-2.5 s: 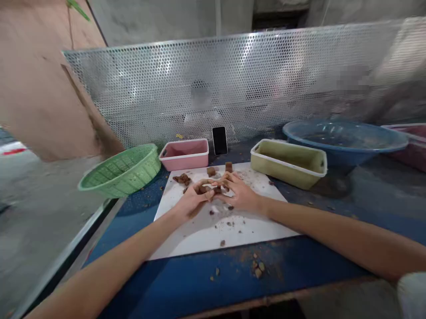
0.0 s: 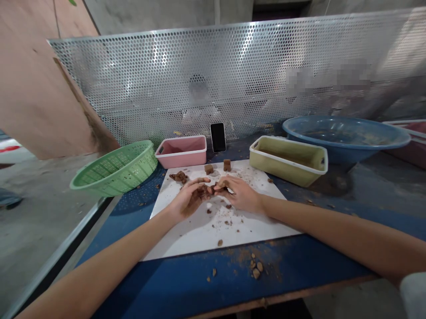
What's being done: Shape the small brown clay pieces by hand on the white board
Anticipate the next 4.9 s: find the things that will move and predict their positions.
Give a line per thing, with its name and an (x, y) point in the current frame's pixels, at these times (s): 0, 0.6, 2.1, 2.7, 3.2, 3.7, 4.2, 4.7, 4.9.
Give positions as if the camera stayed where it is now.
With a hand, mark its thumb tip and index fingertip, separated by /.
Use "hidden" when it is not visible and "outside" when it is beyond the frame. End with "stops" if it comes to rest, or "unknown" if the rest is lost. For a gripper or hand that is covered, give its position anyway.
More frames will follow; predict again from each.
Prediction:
left hand: (207, 185)/(208, 182) (209, 186)/(210, 182) (215, 190)/(214, 198) (212, 191)/(211, 189) (214, 192)/(213, 188) (214, 194)/(214, 192) stops
right hand: (216, 191)/(216, 191) (213, 192)/(214, 189) (215, 193)/(213, 190) (219, 178)/(222, 184) (215, 188)/(217, 191) (215, 187)/(218, 190) (216, 189)/(220, 192) (216, 190)/(219, 192) (217, 185)/(219, 187)

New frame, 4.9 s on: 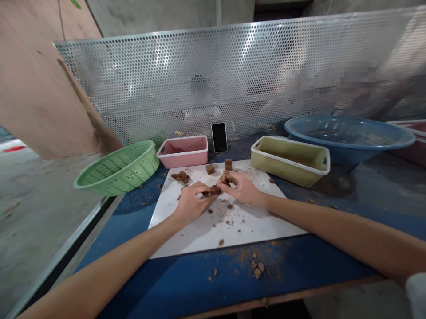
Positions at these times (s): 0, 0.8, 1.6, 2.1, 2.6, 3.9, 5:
left hand: (217, 194)/(218, 195) (216, 194)/(218, 195) (218, 188)/(218, 195) (218, 191)/(217, 197) (218, 191)/(217, 195) (209, 179)/(214, 187) (210, 180)/(213, 187)
right hand: (218, 185)/(220, 187) (218, 184)/(221, 187) (215, 193)/(215, 186) (215, 195)/(212, 190) (215, 196)/(216, 188) (227, 174)/(224, 170) (220, 188)/(217, 183)

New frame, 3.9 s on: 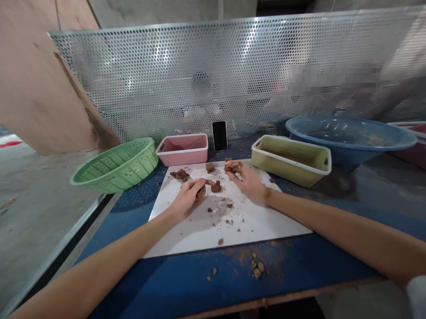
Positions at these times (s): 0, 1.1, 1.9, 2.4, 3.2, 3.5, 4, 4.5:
left hand: (209, 178)/(214, 186) (210, 179)/(213, 185) (209, 181)/(212, 185) (209, 183)/(213, 185) (209, 184)/(212, 183) (209, 187)/(214, 184) (210, 193)/(221, 186) (208, 193)/(220, 187)
right hand: (228, 172)/(224, 168) (219, 187)/(217, 182) (219, 188)/(216, 185) (219, 187)/(222, 191) (219, 189)/(221, 193) (225, 179)/(226, 181) (220, 194)/(223, 198) (221, 194)/(225, 200)

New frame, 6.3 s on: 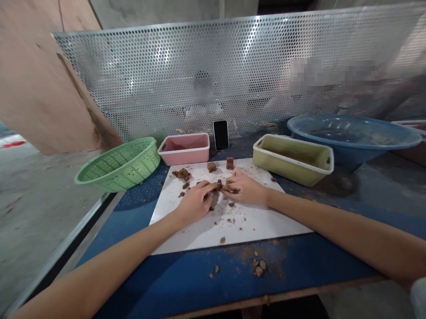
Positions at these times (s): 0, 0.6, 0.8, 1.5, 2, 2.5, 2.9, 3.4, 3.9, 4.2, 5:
right hand: (223, 191)/(226, 196) (223, 190)/(229, 197) (226, 182)/(225, 186) unknown

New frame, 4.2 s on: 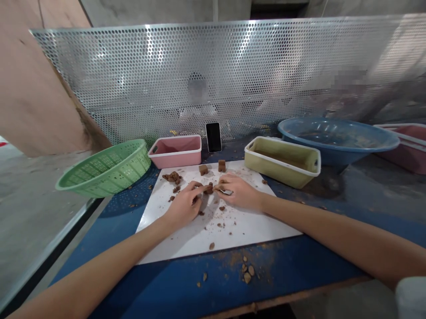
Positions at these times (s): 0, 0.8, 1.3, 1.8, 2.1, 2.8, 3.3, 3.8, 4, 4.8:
left hand: (197, 198)/(212, 188) (197, 198)/(214, 189) (198, 198)/(214, 191) (199, 198)/(213, 195) (199, 198)/(212, 195) (199, 198)/(210, 198) (196, 198)/(210, 183) (196, 198)/(207, 185) (197, 197)/(205, 185) (198, 198)/(209, 185)
right hand: (215, 192)/(215, 195) (215, 193)/(215, 196) (214, 194)/(214, 198) (214, 193)/(214, 196) (214, 193)/(214, 196) (216, 191)/(217, 195) (217, 187)/(218, 191) (219, 188)/(219, 193) (220, 191)/(221, 202) (219, 191)/(229, 203)

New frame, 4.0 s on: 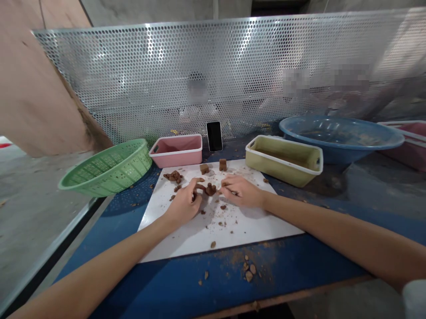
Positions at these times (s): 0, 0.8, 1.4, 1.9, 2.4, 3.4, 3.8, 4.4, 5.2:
left hand: (198, 195)/(206, 184) (199, 196)/(210, 183) (200, 198)/(215, 187) (200, 199)/(215, 187) (200, 198)/(215, 187) (196, 193)/(204, 181) stops
right hand: (221, 189)/(223, 200) (220, 190)/(230, 201) (220, 189)/(221, 195) (219, 190)/(221, 195) (219, 190)/(219, 196) (216, 196)/(215, 199) (216, 192)/(212, 191) (210, 194)/(208, 174) (209, 194)/(206, 174)

